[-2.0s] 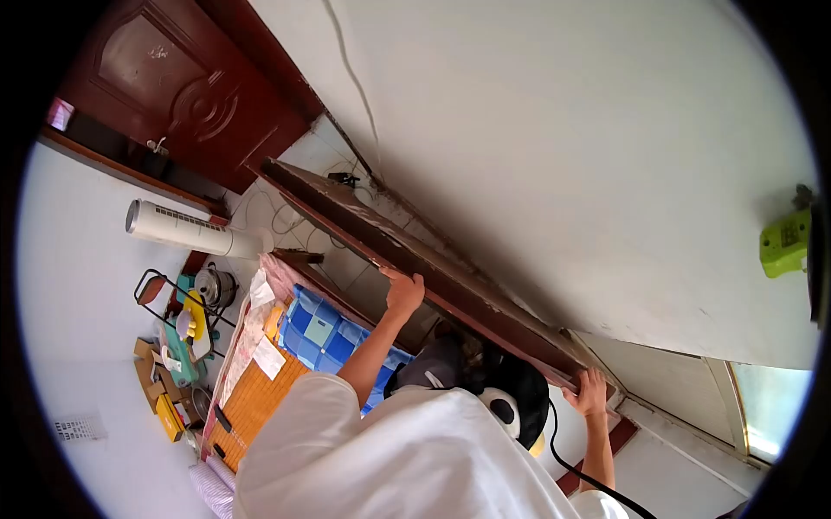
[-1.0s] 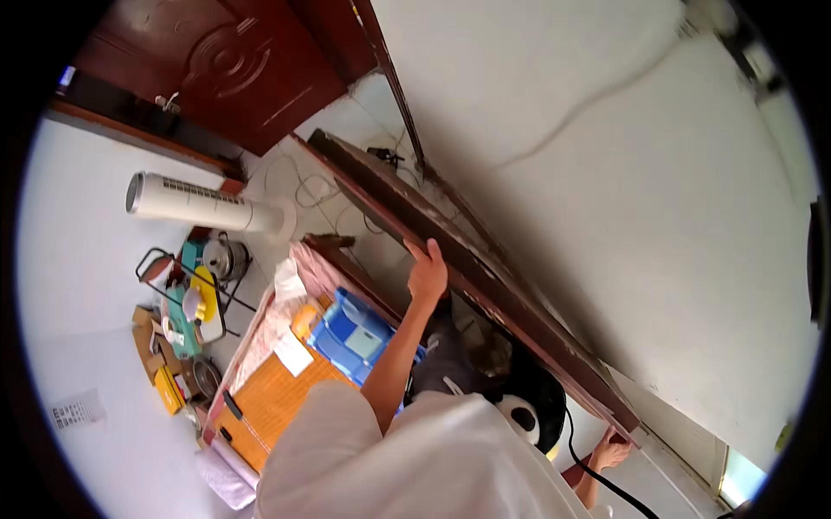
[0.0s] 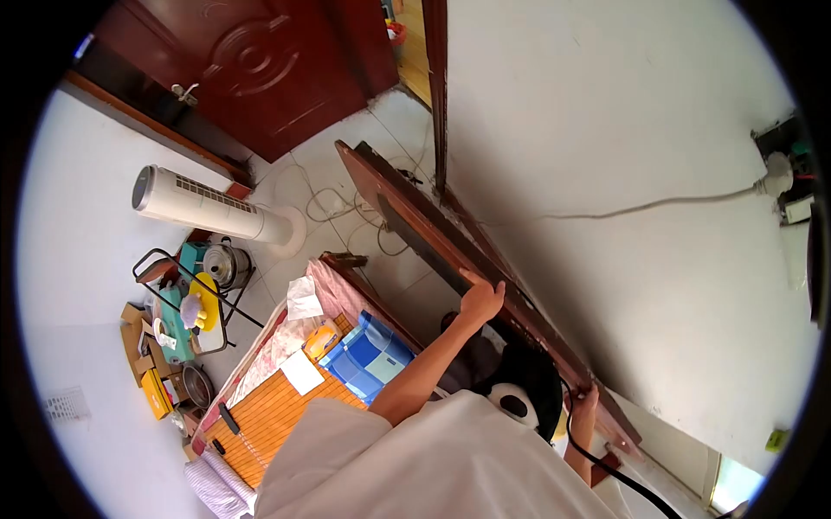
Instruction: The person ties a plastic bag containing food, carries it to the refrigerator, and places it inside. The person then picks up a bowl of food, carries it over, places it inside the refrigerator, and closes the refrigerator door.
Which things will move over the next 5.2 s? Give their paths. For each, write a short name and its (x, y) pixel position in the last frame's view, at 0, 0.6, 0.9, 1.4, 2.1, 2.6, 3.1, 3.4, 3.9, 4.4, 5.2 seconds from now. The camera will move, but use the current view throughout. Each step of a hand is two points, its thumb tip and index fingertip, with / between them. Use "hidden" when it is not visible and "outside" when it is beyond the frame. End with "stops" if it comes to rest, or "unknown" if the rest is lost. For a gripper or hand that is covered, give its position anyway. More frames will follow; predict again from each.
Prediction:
dark red wooden headboard: (500, 296) (510, 273) (504, 257) (472, 248) (448, 238) (476, 222) (448, 193) (403, 173) (346, 153) (346, 153) (498, 315)
left hand: (501, 277)/(460, 265) (512, 269)/(502, 243) (524, 249)/(511, 233) (528, 237)/(497, 222) (441, 188)/(422, 180) (480, 165)/(457, 157) (439, 180)/(428, 171) (330, 241)/(336, 242) (307, 320)/(316, 322) (363, 342)/(370, 338) (432, 214)/(450, 223)
right hand: (596, 378)/(584, 383) (604, 368)/(591, 366) (609, 357)/(596, 361) (601, 334)/(586, 337) (540, 282)/(529, 284) (563, 256)/(553, 261) (517, 214)/(509, 224) (432, 181)/(426, 191) (352, 169)/(356, 169) (343, 172)/(347, 172) (231, 279)/(236, 281)

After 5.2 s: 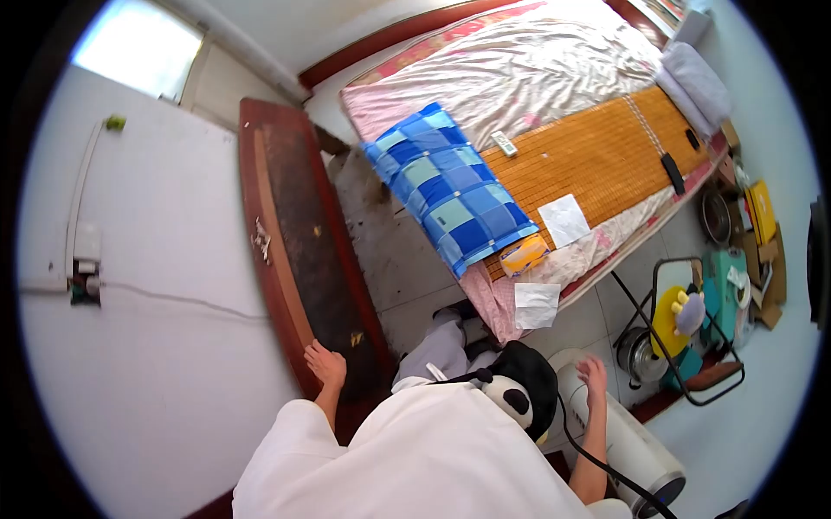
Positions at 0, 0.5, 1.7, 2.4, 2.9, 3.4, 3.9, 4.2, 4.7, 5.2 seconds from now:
dark red wooden headboard: (305, 253) (303, 265) (303, 276) (294, 274) (294, 278) (286, 324) (294, 317) (291, 313) (298, 307) (301, 301)
left hand: (331, 352)/(317, 339) (323, 387)/(319, 378) (325, 410)/(305, 409) (310, 413)/(298, 409) (338, 452)/(330, 451) (340, 451)/(340, 450) (345, 449)/(354, 451) (335, 448)/(345, 449) stops
right hand: (589, 357)/(586, 352) (416, 314)/(413, 307) (455, 297)/(448, 291) (434, 290)/(428, 286) (353, 319)/(355, 320) (286, 375)/(273, 372) (292, 368)/(285, 363) stops

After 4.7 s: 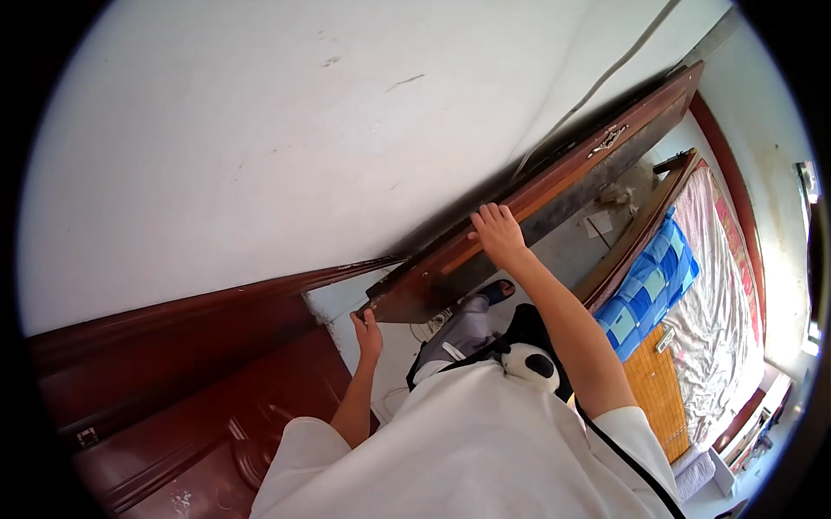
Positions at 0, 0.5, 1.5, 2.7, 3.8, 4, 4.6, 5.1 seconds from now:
dark red wooden headboard: (539, 208) (542, 204) (579, 196) (579, 196) (585, 247) (581, 243) (572, 198) (555, 185)
left hand: (367, 305)/(364, 305) (363, 300)/(360, 298) (426, 329)/(425, 337) (559, 405)/(552, 395) (499, 314)/(512, 297) (494, 306)/(502, 285) (465, 263)/(464, 235) (455, 261)/(446, 237)
right hand: (470, 231)/(478, 216) (468, 227)/(475, 212) (573, 283)/(578, 268) (530, 474)/(531, 468) (538, 372)/(536, 364) (528, 330)/(527, 320) (517, 276)/(511, 275) (515, 260)/(503, 252)

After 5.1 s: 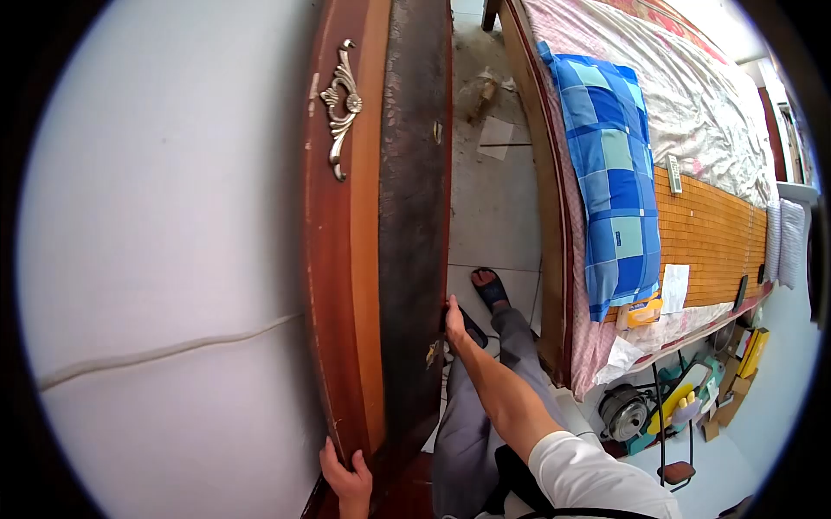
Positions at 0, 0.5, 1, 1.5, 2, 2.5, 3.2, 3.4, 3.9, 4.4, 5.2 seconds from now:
dark red wooden headboard: (390, 195) (373, 207) (378, 213) (375, 271) (372, 266) (396, 192) stops
left hand: (360, 447)/(326, 436) (340, 449)/(314, 440) (338, 445)/(324, 438) (352, 434)/(344, 428) (363, 439)/(354, 434) (560, 429)/(560, 422) (563, 345)/(552, 348) (557, 340)/(543, 340) (586, 373)/(572, 366) (575, 387)/(564, 382) (624, 444)/(615, 440)
right hand: (451, 290)/(435, 291) (446, 284)/(429, 288) (454, 291)/(445, 303) (521, 293)/(511, 298) (547, 361)/(537, 361) (576, 397)/(566, 394) (592, 391)/(581, 389) (601, 385)/(587, 382) (613, 401)/(603, 398) (597, 417)/(591, 414) (661, 438)/(657, 435)

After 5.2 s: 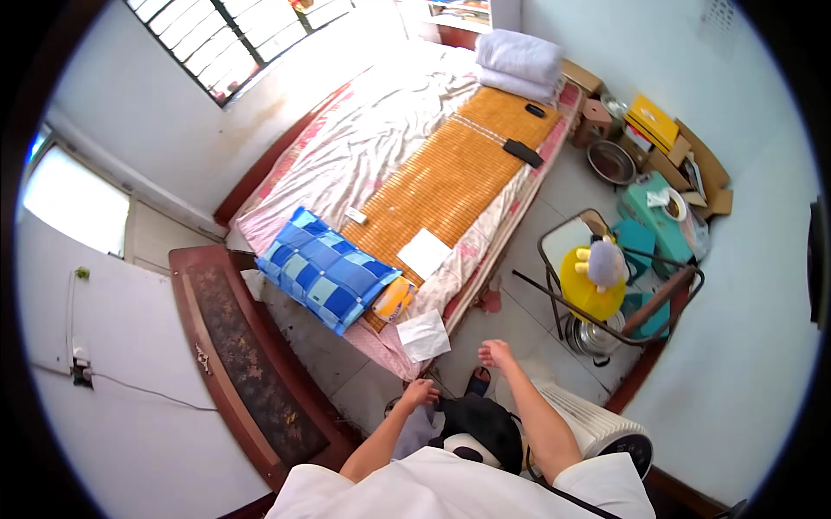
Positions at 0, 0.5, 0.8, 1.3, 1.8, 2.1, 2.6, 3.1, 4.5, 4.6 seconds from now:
black metal folding chair: (600, 279) (600, 279) (600, 279) (600, 279) (600, 279) (600, 279) (600, 279) (600, 279) (607, 302) (608, 304)
left hand: (431, 377)/(434, 380) (406, 374)/(414, 374) (421, 350)/(428, 352) (476, 288)/(479, 293) (511, 249)/(512, 257) (544, 213)/(546, 221) (566, 176)/(567, 185) (611, 170)/(608, 179) (630, 207)/(625, 217) (631, 209)/(626, 219)
right hand: (484, 337)/(482, 339) (503, 331)/(499, 332) (530, 320)/(525, 321) (586, 299)/(581, 300) (604, 276)/(598, 276) (615, 249)/(609, 250) (628, 237)/(622, 235) (644, 246)/(639, 247) (654, 350)/(654, 358) (655, 353)/(654, 360)

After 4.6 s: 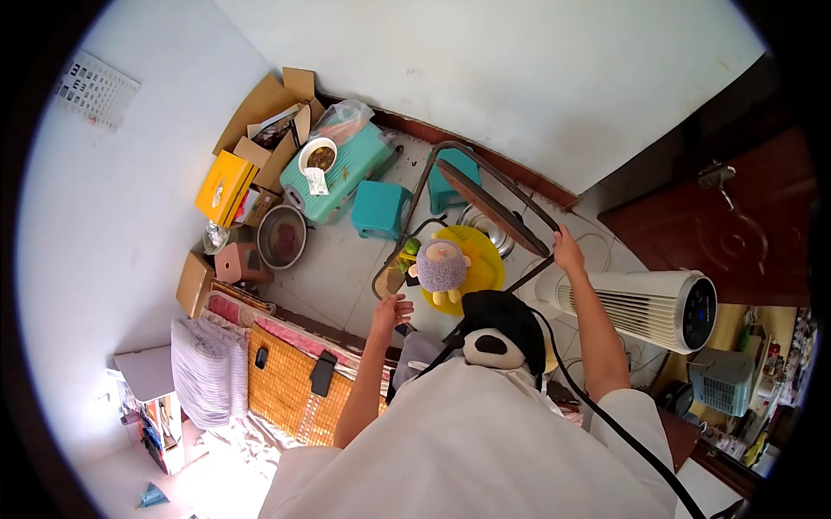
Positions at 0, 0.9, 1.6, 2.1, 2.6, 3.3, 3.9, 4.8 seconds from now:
black metal folding chair: (470, 253) (474, 245) (487, 238) (491, 238) (469, 231) (469, 231) (469, 231) hidden
left hand: (394, 292)/(404, 292) (401, 290)/(411, 289) (416, 282)/(427, 282) (417, 304)/(427, 305) (385, 300)/(397, 299) (265, 318)/(276, 315) (239, 325)/(248, 320) (203, 306)/(209, 300)
right hand: (556, 227)/(558, 221) (567, 222)/(568, 220) (584, 220)/(587, 218) (589, 209)/(592, 208) (469, 249)/(470, 238) (66, 272)/(51, 236) (69, 265)/(51, 258) (64, 251)/(53, 255)

